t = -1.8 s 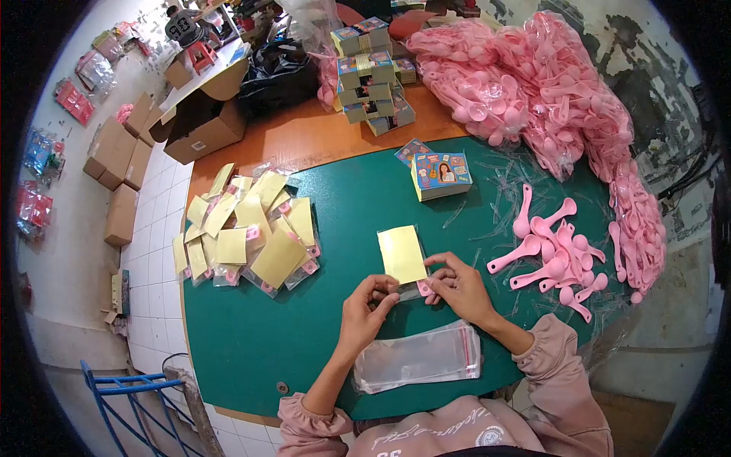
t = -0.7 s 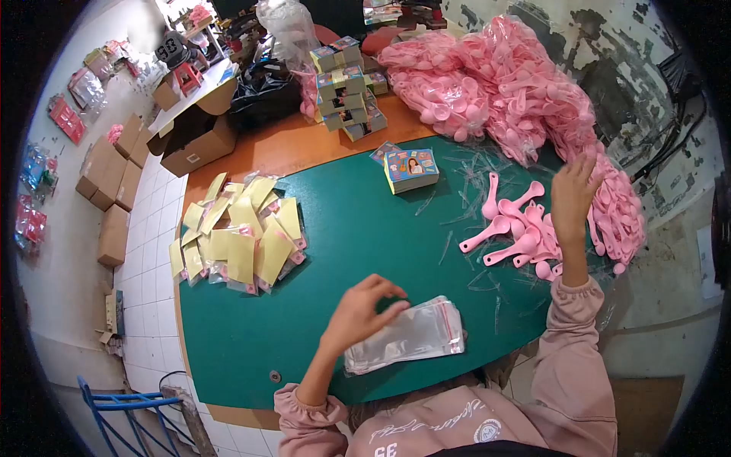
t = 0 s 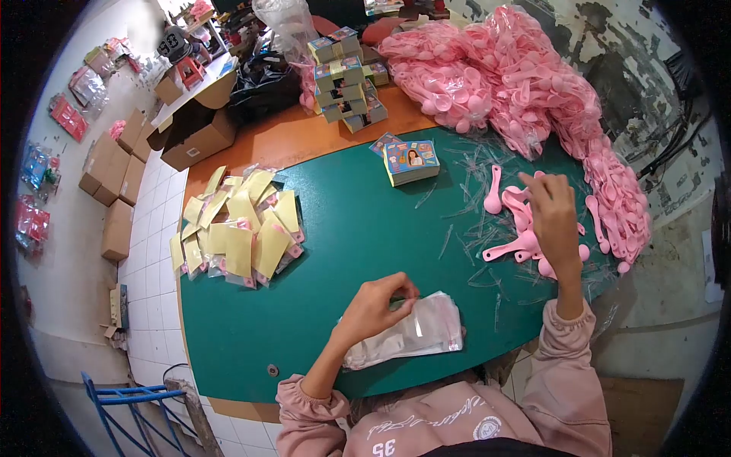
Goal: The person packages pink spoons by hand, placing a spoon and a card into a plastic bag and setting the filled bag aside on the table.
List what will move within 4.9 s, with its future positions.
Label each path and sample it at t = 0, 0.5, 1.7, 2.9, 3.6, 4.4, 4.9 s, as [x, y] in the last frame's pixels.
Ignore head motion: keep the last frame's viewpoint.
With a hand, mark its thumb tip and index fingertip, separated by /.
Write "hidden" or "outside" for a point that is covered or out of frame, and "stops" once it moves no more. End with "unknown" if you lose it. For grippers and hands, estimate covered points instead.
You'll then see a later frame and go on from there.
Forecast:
pink plastic spoon: [538, 178] [455, 310] [424, 278] [375, 268] [396, 290] [390, 250] [391, 256]
clear plastic bag: [411, 318] [407, 294] [411, 284] [375, 250] [394, 281] [367, 238] [366, 240]
printed card with yellow back: [411, 157] [411, 157] [411, 157] [405, 195] [401, 270] [365, 228] [365, 231]
left hand: [412, 303]/[409, 295] [401, 296]/[393, 289] [406, 280]/[414, 269] [364, 218]/[386, 223] [397, 268]/[385, 230] [365, 259]/[361, 241] [369, 282]/[355, 255]
right hand: [524, 203]/[517, 187] [471, 293]/[474, 284] [439, 250]/[445, 236] [423, 173]/[422, 167] [417, 261]/[404, 246] [398, 263]/[391, 239] [390, 297]/[387, 285]

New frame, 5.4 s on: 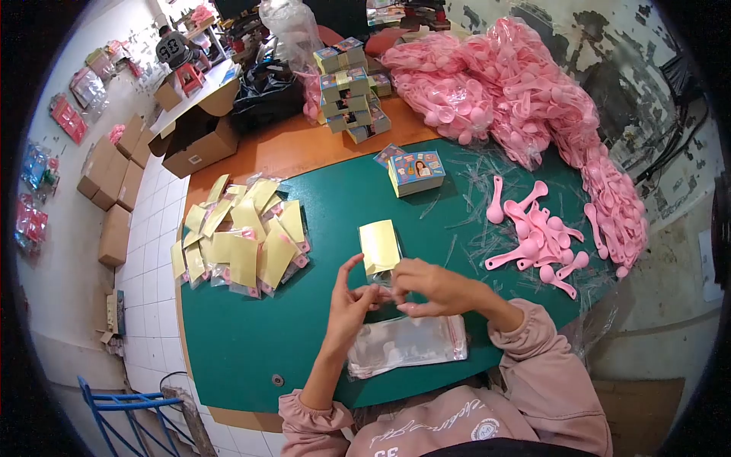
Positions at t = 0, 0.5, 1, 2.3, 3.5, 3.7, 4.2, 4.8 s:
clear plastic bag: [380, 254] [385, 263] [390, 260] [371, 258] [215, 225] stops
printed card with yellow back: [379, 247] [381, 251] [385, 249] [368, 252] [213, 225] stops
pink plastic spoon: [496, 201] [496, 201] [496, 201] [496, 201] [465, 268] [455, 292] [426, 272] [418, 272]
clear plastic bag: hidden hidden hidden [404, 336] [414, 319] [413, 299] [406, 305] [412, 275]
left hand: [376, 286]/[361, 258] [381, 289]/[392, 282] [381, 298]/[379, 277] [358, 282]/[353, 262] [417, 315]/[412, 302] [405, 307]/[401, 297] [400, 294]/[397, 278] [400, 276]/[411, 270]
right hand: [404, 311]/[404, 301] [548, 188]/[547, 178] [420, 282]/[413, 272] [426, 252]/[425, 240] [472, 231]/[471, 225] [457, 266]/[462, 259] [456, 243]/[457, 239] [432, 240]/[439, 231]

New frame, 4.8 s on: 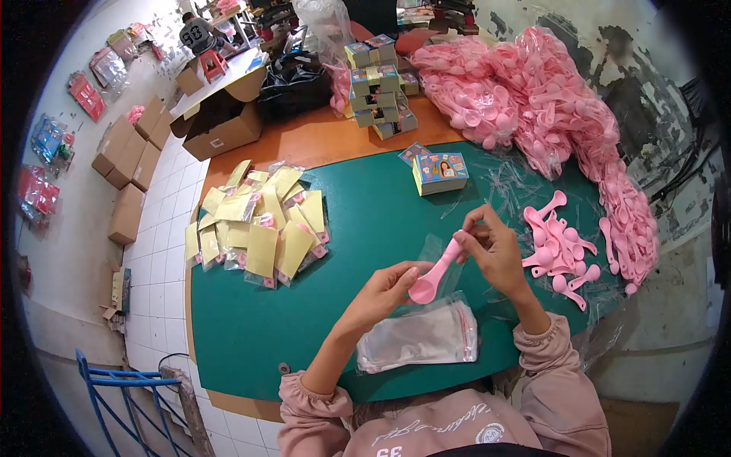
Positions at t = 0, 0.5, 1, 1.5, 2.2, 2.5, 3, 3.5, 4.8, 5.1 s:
pink plastic spoon: [439, 270] [398, 288] [390, 288] [389, 290] [411, 287] [415, 283] [432, 239] [426, 237] [411, 262] [416, 262]
clear plastic bag: [433, 272] [407, 263] [398, 265] [402, 269] [415, 275] [419, 272] [411, 231] [408, 230] [399, 244] [401, 245]
printed card with yellow back: [441, 168] [441, 168] [445, 165] [432, 236] [415, 269] [412, 268] [405, 224] [401, 220] [398, 232] [398, 234]
left hand: [421, 272]/[431, 268] [392, 242]/[409, 241] [382, 243]/[399, 242] [388, 247]/[399, 245] [390, 290]/[387, 248] [387, 285]/[387, 249] [393, 266]/[378, 240] [399, 277]/[385, 251] [391, 276]/[387, 254] [395, 281]/[392, 259]
right hand: [455, 238]/[462, 231] [448, 180]/[447, 177] [464, 159]/[471, 147] [460, 218]/[455, 205] [441, 264]/[435, 254] [434, 265]/[444, 262] [428, 258]/[427, 239] [431, 285]/[426, 274] [430, 295]/[432, 288] [423, 292]/[423, 278]

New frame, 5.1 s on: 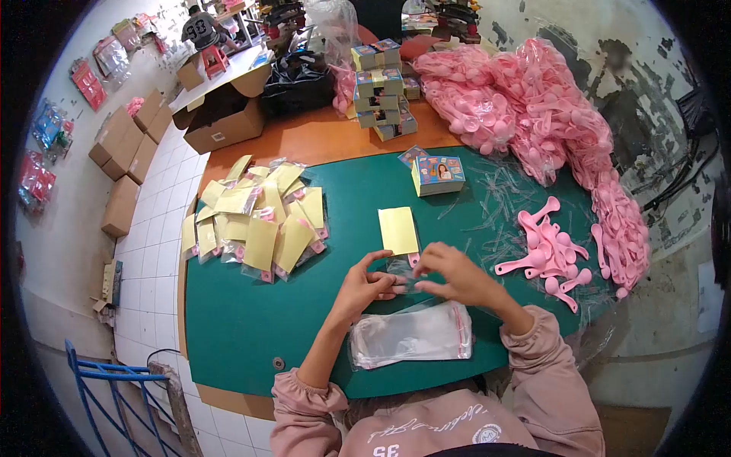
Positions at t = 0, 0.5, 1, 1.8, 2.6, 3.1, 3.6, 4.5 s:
clear plastic bag: [400, 242] [399, 239] [399, 242] [397, 239] [399, 243] [404, 239] [400, 238] [243, 199]
printed card with yellow back: [397, 231] [398, 231] [397, 232] [397, 231] [397, 231] [401, 229] [398, 233] [239, 197]
left hand: [393, 278]/[389, 257] [391, 279]/[388, 256] [391, 278]/[388, 256] [390, 279]/[383, 249] [387, 275]/[392, 260] [387, 270]/[391, 261] [392, 270]/[388, 268] [283, 249]/[255, 228]
right hand: [421, 288]/[421, 274] [399, 299]/[398, 289] [414, 292]/[414, 281] [400, 294]/[400, 283] [555, 193]/[555, 187] [422, 268]/[425, 259] [420, 258]/[425, 257] [513, 265]/[509, 257]

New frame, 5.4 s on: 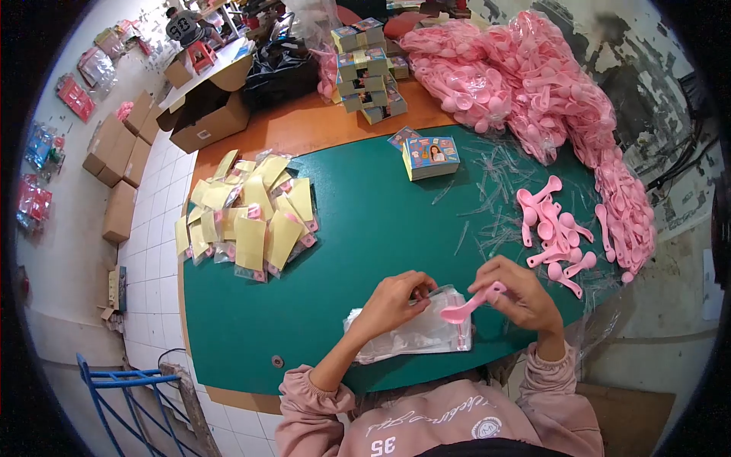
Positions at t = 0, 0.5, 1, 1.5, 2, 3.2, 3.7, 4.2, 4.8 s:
pink plastic spoon: [472, 304] [466, 298] [446, 259] [438, 259] [429, 270] [376, 293] [388, 300] [386, 250] [397, 213]
clear plastic bag: [420, 311] [413, 274] [419, 287] [427, 282] [428, 282] [383, 259] [402, 283] [393, 242] [402, 214]
printed card with yellow back: [432, 153] [432, 153] [432, 153] [432, 153] [432, 153] [428, 167] [416, 267] [392, 234] [398, 205]
left hand: [428, 302]/[432, 286] [405, 276]/[397, 272] [407, 276]/[407, 259] [410, 284]/[417, 270] [418, 282]/[424, 264] [370, 242]/[390, 244] [399, 258]/[409, 256] [366, 262]/[368, 238] [361, 238]/[347, 213]
right hand: [489, 296]/[477, 285] [489, 289]/[484, 279] [476, 248]/[484, 237] [457, 244]/[467, 225] [445, 247]/[452, 228] [450, 154]/[451, 149] [431, 246]/[429, 231] [411, 232]/[424, 230] [420, 221]/[416, 205]

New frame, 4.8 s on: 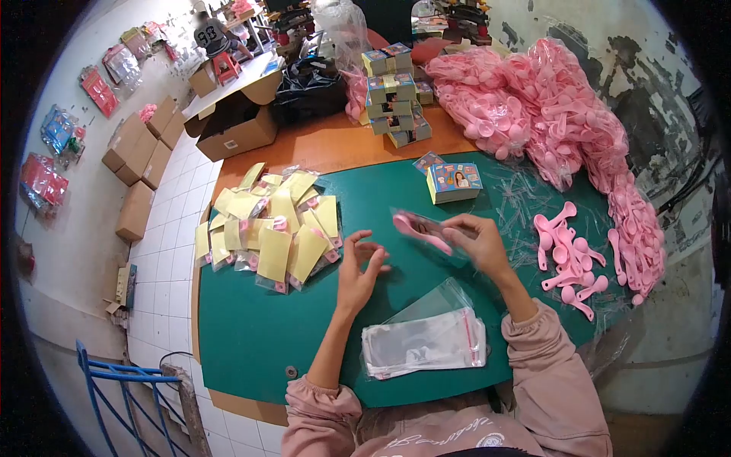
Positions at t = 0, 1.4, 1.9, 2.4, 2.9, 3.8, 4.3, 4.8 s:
pink plastic spoon: [421, 234] [416, 256] [421, 250] [422, 262] [422, 262] hidden hidden hidden
clear plastic bag: [427, 234] [405, 239] [408, 237] [406, 242] [405, 243] [213, 202] hidden hidden
printed card with yellow back: [423, 226] [405, 228] [409, 227] [405, 236] [404, 237] [213, 197] hidden hidden
pink plastic spoon: hidden hidden hidden hidden hidden [539, 191] [446, 256] [435, 273]
clear plastic bag: [429, 305] [429, 305] [429, 305] [429, 305] [429, 305] [424, 299] [418, 291] [428, 284]
left hand: [385, 256]/[373, 232] [391, 264]/[404, 258] [390, 267]/[395, 258] [395, 268]/[390, 265] [394, 272]/[392, 251] [428, 285]/[423, 269] [416, 279]/[408, 257] [421, 279]/[422, 268]
right hand: [443, 242]/[440, 227] [454, 246]/[455, 220] [428, 259]/[430, 255] [426, 254]/[431, 254] [429, 255]/[423, 242] [534, 210]/[538, 204] [459, 250]/[453, 248] [445, 259]/[440, 248]

